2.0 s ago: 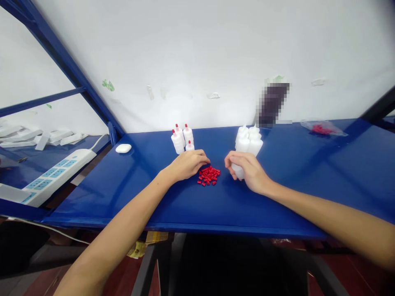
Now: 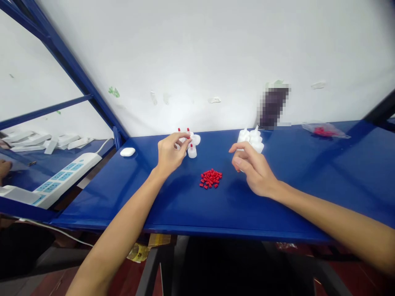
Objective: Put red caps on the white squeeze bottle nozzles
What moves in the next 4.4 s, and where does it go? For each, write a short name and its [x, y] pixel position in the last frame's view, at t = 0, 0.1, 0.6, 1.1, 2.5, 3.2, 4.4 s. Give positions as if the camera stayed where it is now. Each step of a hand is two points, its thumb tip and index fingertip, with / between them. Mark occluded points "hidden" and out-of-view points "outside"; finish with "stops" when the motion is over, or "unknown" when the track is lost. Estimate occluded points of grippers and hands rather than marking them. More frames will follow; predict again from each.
white nozzle top: [196, 140] [193, 144] [193, 147] stops
stack of white nozzle tops: [254, 150] [254, 150] [254, 150] [256, 148] [241, 172] hidden hidden
left hand: [191, 139]/[190, 137] [188, 141]/[190, 140] [191, 142]/[195, 138] [205, 159]/[211, 154] [207, 172]/[209, 171] [224, 169]/[228, 167] [226, 173]/[229, 171]
right hand: [235, 159]/[231, 154] [243, 157]/[238, 150] [270, 130]/[273, 117] [256, 135]/[260, 130] [234, 167]/[230, 173] [222, 174]/[221, 173] [223, 173]/[233, 181]

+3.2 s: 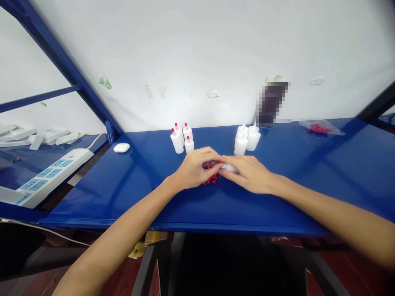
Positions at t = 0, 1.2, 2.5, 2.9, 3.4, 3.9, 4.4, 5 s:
white nozzle top: [229, 168] [233, 166] [189, 140] [189, 140] [189, 140] [189, 140] hidden hidden
white nozzle top: hidden hidden hidden [232, 159] [229, 167] [232, 165] [194, 128] [189, 136]
small red cap: [218, 165] [223, 165] [187, 133] [187, 133] [187, 133] [187, 133] hidden hidden
small red cap: hidden hidden hidden [212, 159] [219, 163] [202, 143] [186, 125] [189, 128]
left hand: [223, 165]/[226, 163] [225, 169]/[228, 167] [204, 164]/[208, 162] [212, 162]/[213, 161] [218, 166]/[218, 165] [223, 168]/[226, 167] [191, 129]/[190, 127] [182, 125]/[185, 120]
right hand: [219, 170]/[219, 169] [221, 169]/[231, 177] [226, 158]/[222, 158] [225, 158]/[226, 165] [219, 167]/[228, 171] [219, 164]/[221, 174] [226, 157]/[222, 159] [227, 156]/[222, 163]

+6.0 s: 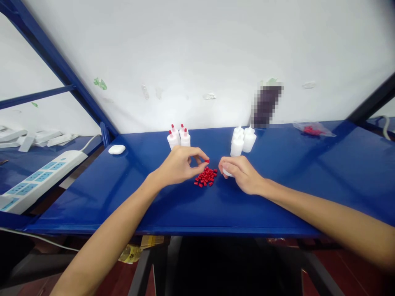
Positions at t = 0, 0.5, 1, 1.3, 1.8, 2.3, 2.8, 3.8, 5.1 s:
white nozzle top: [227, 171] [229, 173] [193, 161] [178, 157] [177, 158] [176, 159] [176, 159] [176, 159] hidden
white nozzle top: hidden hidden hidden hidden [230, 165] [229, 164] [228, 166] [226, 170] [176, 156]
small red cap: [207, 160] [197, 157] [188, 154] [176, 152] [176, 153] [175, 154] [175, 154] [175, 154] hidden
small red cap: hidden hidden hidden hidden hidden [215, 162] [216, 164] [218, 167] [174, 150]
left hand: [205, 164]/[208, 162] [219, 176]/[223, 176] [194, 157]/[186, 161] [178, 158]/[176, 158] [193, 158]/[194, 158] [209, 166]/[213, 163] [217, 172]/[219, 172] [216, 171]/[219, 169] [200, 168]/[210, 169]
right hand: [222, 163]/[225, 176] [215, 172]/[223, 179] [220, 162]/[223, 172] [219, 167]/[224, 176] [221, 166]/[223, 170] [216, 165]/[215, 166] [216, 168]/[226, 178] [218, 170]/[215, 165] [223, 162]/[221, 169]

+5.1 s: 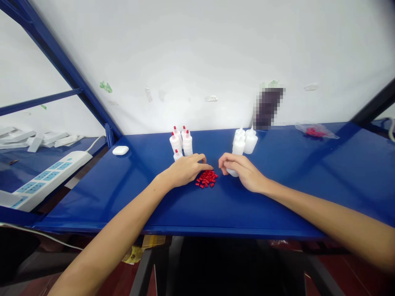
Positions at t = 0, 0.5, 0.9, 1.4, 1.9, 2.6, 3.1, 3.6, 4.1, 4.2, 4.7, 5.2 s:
white nozzle top: hidden hidden hidden hidden [231, 174] hidden hidden [178, 148] [178, 152] stops
stack of white nozzle tops: [233, 170] [234, 173] [234, 175] [238, 172] [234, 177] hidden hidden [256, 132] hidden hidden hidden hidden
small red cap: hidden hidden hidden [209, 165] [224, 167] hidden hidden [173, 141] [173, 143] [173, 144] [174, 146] [175, 148]
left hand: [201, 169]/[212, 170] [205, 164]/[210, 165] [205, 167]/[213, 169] [210, 166]/[212, 167] [225, 168]/[229, 169] [226, 176]/[231, 176] [227, 175]/[230, 173] [173, 147]/[172, 146] [173, 149]/[173, 149] [173, 149]/[173, 149] [173, 144]/[173, 147] [207, 168]/[205, 172]
right hand: [225, 163]/[222, 170] [225, 166]/[224, 175] [224, 166]/[224, 174] [229, 162]/[233, 174] [225, 162]/[227, 178] [223, 168]/[232, 179] [221, 172]/[222, 171] [254, 133]/[256, 124] [239, 136]/[238, 133] [239, 137]/[238, 136] [238, 140]/[238, 137] [236, 138]/[235, 139]

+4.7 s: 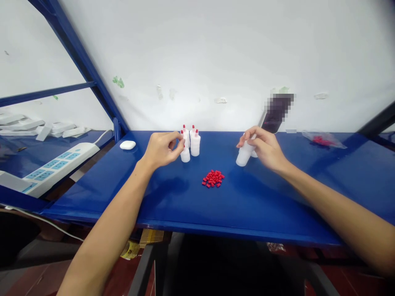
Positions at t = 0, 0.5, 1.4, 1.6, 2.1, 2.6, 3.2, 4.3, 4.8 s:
white nozzle top: hidden hidden hidden hidden [241, 163] [233, 169] [236, 178] hidden [235, 171]
stack of white nozzle tops: [244, 154] [244, 155] [244, 168] [245, 168] [244, 167] [243, 172] [242, 179] hidden [243, 176]
small red cap: hidden hidden hidden [213, 170] [219, 160] hidden hidden hidden [231, 161]
left hand: [183, 141]/[182, 145] [215, 168]/[212, 172] [210, 169]/[216, 172] [210, 170]/[215, 172] [218, 163]/[218, 165] [227, 172]/[225, 171] [233, 177]/[223, 175] [240, 179]/[232, 171] [237, 165]/[234, 163]
right hand: [247, 142]/[247, 140] [245, 141]/[244, 141] [236, 161]/[236, 163] [235, 161]/[235, 163] [227, 163]/[231, 165] [223, 168]/[230, 177] [229, 165]/[237, 184] [230, 172]/[237, 185] [234, 160]/[231, 177]

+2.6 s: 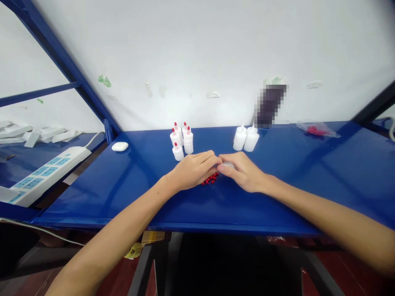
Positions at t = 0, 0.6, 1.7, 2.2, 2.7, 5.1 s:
white nozzle top: [227, 165] [230, 174] hidden [228, 167] [177, 143] [176, 147]
stack of white nozzle tops: [235, 168] [234, 176] hidden [235, 173] [225, 177] [202, 220]
small red cap: hidden hidden hidden [223, 157] [175, 136] [174, 140]
left hand: [220, 169]/[218, 168] [226, 173]/[216, 172] [232, 176]/[225, 167] [229, 161]/[227, 160] [177, 139]/[176, 140] unknown
right hand: [216, 165]/[224, 174] [220, 162]/[230, 180] [221, 169]/[231, 182] [226, 156]/[224, 174] [224, 160]/[223, 170] [196, 233]/[198, 222]

